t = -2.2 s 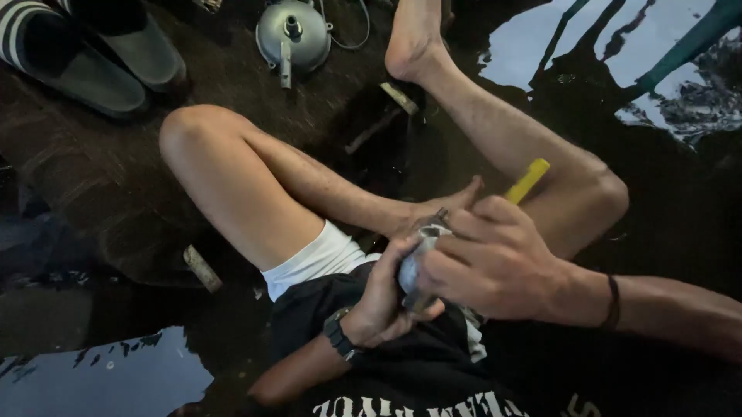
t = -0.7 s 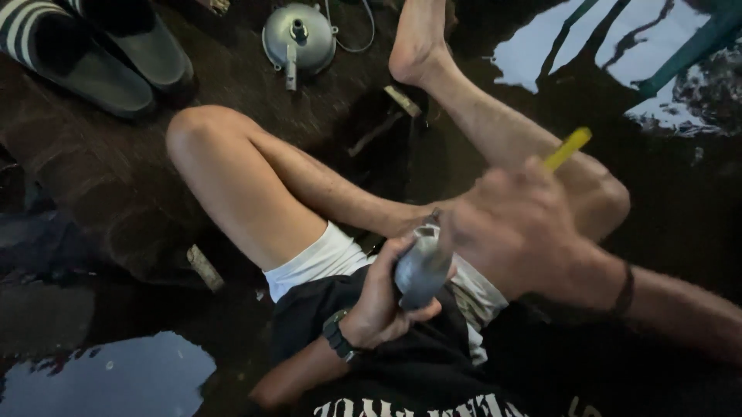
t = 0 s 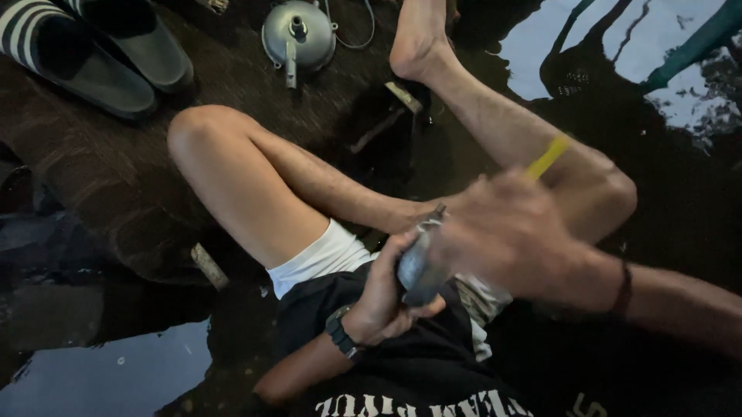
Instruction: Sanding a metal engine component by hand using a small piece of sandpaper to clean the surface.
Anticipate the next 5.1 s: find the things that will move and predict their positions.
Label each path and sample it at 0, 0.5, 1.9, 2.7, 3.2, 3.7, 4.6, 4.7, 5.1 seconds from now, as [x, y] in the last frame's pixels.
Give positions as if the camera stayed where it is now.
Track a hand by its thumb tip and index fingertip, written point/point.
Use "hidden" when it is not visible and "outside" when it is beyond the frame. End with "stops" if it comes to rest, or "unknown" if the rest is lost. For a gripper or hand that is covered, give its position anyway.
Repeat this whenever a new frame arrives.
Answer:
yellow-handled sanding tool: [543, 162] [523, 180] [555, 150] [540, 161] [524, 185] [546, 174] [539, 173] [564, 149] [524, 188]
left hand: [415, 230]/[435, 260] [420, 233]/[439, 259] [417, 231]/[448, 246] [416, 230]/[439, 252] [415, 233]/[432, 265] [412, 232]/[437, 248] [414, 231]/[439, 248] [407, 229]/[441, 242] [413, 231]/[434, 256]
right hand: [433, 233]/[442, 240] [431, 248]/[430, 264] [438, 222]/[451, 231] [427, 230]/[449, 249] [412, 256]/[449, 268] [436, 236]/[439, 254] [439, 239]/[437, 247] [435, 219]/[464, 226] [412, 260]/[446, 272]

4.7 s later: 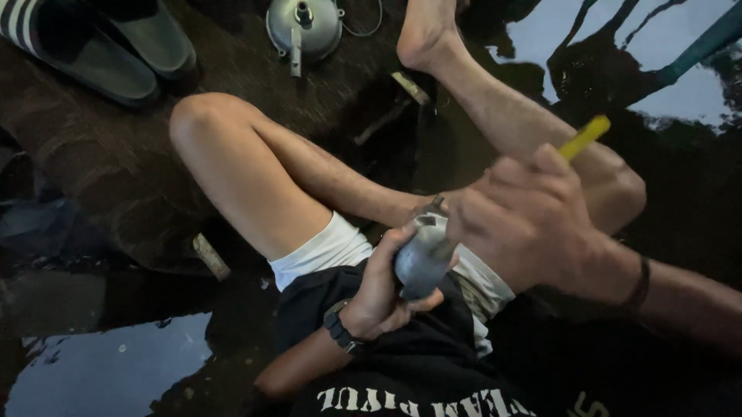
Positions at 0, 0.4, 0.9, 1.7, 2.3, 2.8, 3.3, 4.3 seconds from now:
yellow-handled sanding tool: [577, 142] [534, 182] [537, 184] [534, 186] [555, 159] [536, 182] [534, 186] [565, 148]
left hand: [411, 222]/[446, 236] [417, 225]/[438, 250] [412, 224]/[445, 234] [417, 224]/[441, 240] [412, 224]/[431, 250] [415, 224]/[440, 252] [414, 223]/[440, 244] [407, 220]/[442, 235]
right hand: [441, 212]/[471, 220] [417, 254]/[451, 267] [418, 264]/[450, 269] [423, 259]/[453, 271] [449, 222]/[448, 234] [424, 252]/[442, 264] [424, 256]/[455, 272] [431, 212]/[462, 225]

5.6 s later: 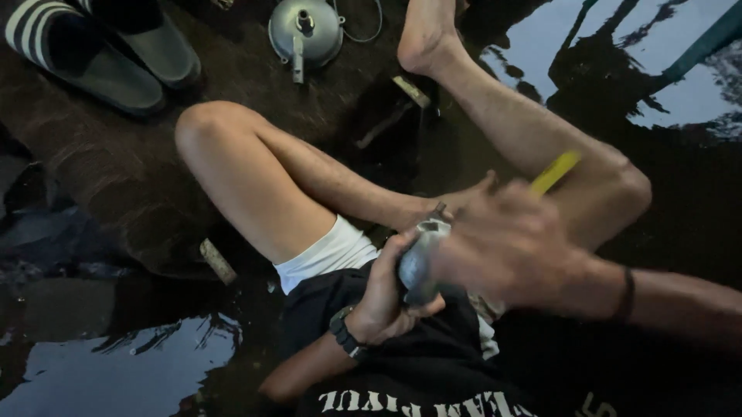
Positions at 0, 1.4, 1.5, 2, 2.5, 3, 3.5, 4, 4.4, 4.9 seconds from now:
rounded silver metal engine part: [420, 258] [425, 211] [427, 193] [427, 208] [436, 225] [437, 224] [456, 239] stops
yellow-handled sanding tool: [550, 176] [478, 193] [476, 192] [458, 250] [470, 248] [513, 241] [612, 191] [579, 168] [615, 132] [610, 133]
left hand: [414, 231]/[440, 256] [405, 177]/[440, 172] [407, 161]/[442, 155] [403, 180]/[444, 186] [415, 194]/[453, 196] [418, 193]/[453, 188] [442, 212]/[474, 238] [448, 214]/[479, 232] [447, 215]/[478, 228] [444, 215]/[479, 235]
right hand: [443, 246]/[444, 245] [483, 204]/[516, 199] [480, 203]/[506, 193] [461, 263]/[475, 245] [482, 263]/[486, 254] [484, 260]/[492, 241] [466, 253]/[496, 236] [471, 247]/[487, 240] [498, 198]/[508, 200] [487, 197]/[504, 200]

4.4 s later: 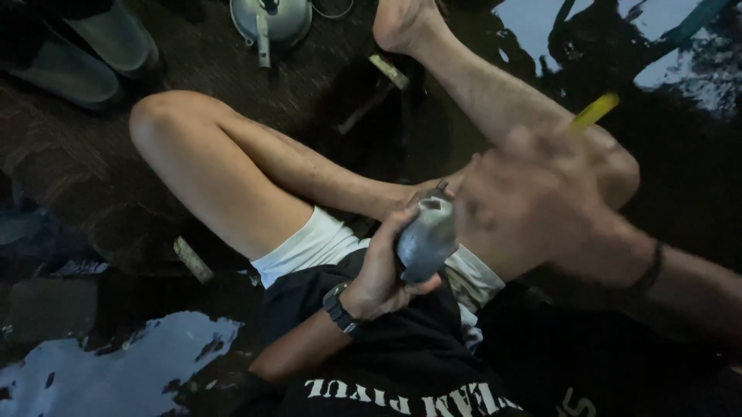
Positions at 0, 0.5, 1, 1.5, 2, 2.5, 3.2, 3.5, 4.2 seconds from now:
yellow-handled sanding tool: [588, 116] [582, 118] [581, 123] [547, 160] [540, 172] [541, 177] [573, 144] [566, 154] [570, 141]
right hand: [464, 191]/[476, 192] [451, 190]/[471, 192] [450, 206]/[473, 204] [432, 240]/[455, 235] [427, 254]/[449, 244] [427, 256]/[450, 250] [447, 220]/[467, 217] [501, 228]/[486, 229] [442, 228]/[459, 225]

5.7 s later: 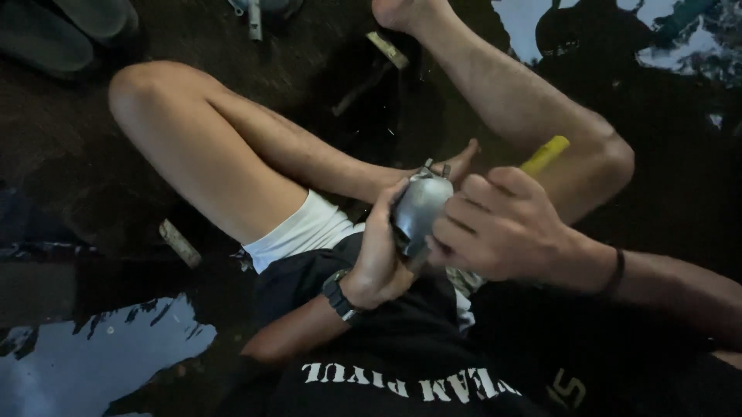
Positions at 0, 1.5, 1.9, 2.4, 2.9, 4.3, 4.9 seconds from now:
rounded silver metal engine part: [421, 211] [424, 220] [426, 221] [430, 211] [423, 209] [326, 153] [385, 130]
yellow-handled sanding tool: [540, 159] [589, 117] [553, 153] [555, 158] [572, 130] hidden [475, 131]
left hand: [400, 184]/[430, 188] [407, 192]/[432, 225] [415, 192]/[431, 210] [425, 186]/[417, 155] [404, 186]/[421, 155] [282, 120]/[323, 86] [343, 100]/[376, 70]
right hand: [432, 224]/[451, 214] [445, 195]/[471, 190] [435, 240]/[451, 228] [433, 237]/[459, 226] [449, 195]/[469, 182] outside [483, 124]/[486, 118]

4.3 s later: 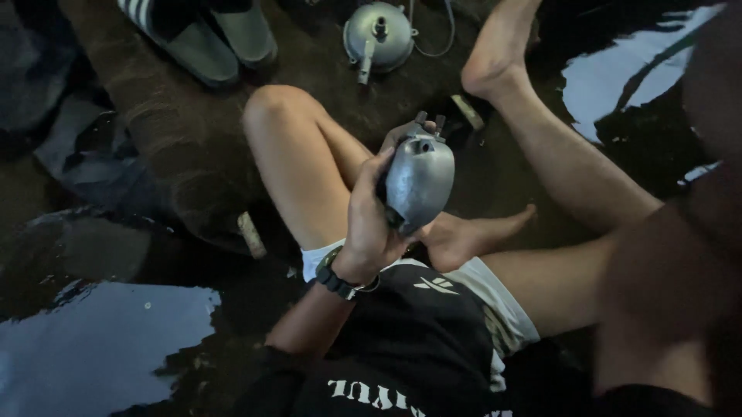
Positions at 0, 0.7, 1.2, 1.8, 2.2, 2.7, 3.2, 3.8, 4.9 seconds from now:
rounded silver metal engine part: [419, 180] [469, 172] [487, 218] [471, 224] [482, 223] [482, 230] [481, 229] [482, 226] [473, 213]
yellow-handled sanding tool: hidden [550, 190] [539, 216] [622, 178] [532, 214] [581, 201] [637, 186] [656, 180] [651, 179]
left hand: [392, 145]/[431, 126] [441, 140]/[473, 122] [469, 180]/[499, 175] [453, 192]/[484, 183] [469, 188]/[498, 179] [469, 198]/[496, 188] [469, 198]/[494, 187] [471, 197]/[493, 185] [456, 197]/[471, 167]
right hand: [728, 19]/[700, 23] [560, 186]/[562, 182] [544, 194]/[549, 226] [526, 210]/[532, 243] [550, 194]/[549, 228] [524, 215]/[533, 245] [519, 220]/[531, 241] [543, 194]/[549, 229] [526, 196]/[540, 226]

